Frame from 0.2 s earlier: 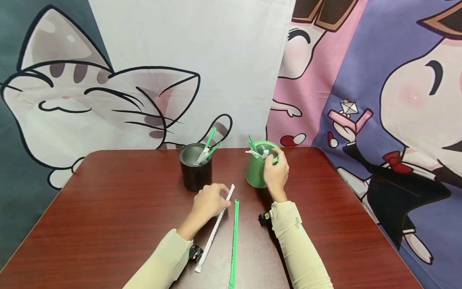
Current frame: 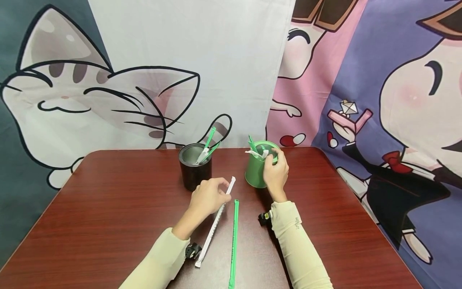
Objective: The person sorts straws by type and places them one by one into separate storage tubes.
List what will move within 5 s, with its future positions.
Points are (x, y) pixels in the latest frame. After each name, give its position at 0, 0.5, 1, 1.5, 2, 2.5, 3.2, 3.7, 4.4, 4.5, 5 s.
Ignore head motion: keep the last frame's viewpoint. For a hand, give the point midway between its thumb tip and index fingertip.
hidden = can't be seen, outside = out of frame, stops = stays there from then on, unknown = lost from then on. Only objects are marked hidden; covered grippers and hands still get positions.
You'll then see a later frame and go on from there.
white wrapped straw: (216, 222) (227, 189) (238, 158) (244, 141) (252, 145) stops
left hand: (228, 193) (230, 167) (233, 148) (239, 134) (248, 133) (247, 141) (229, 168) (231, 191) (238, 213) (237, 217) (237, 220)

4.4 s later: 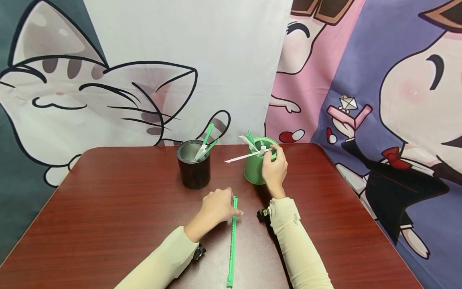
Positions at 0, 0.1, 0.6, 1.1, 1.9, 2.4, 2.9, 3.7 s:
green wrapped straw: (233, 241) (233, 241) (230, 240) (226, 233) (239, 158) (236, 135) (247, 136) (255, 147)
left hand: (236, 210) (236, 214) (235, 217) (234, 210) (234, 154) (234, 132) (242, 129) (250, 147)

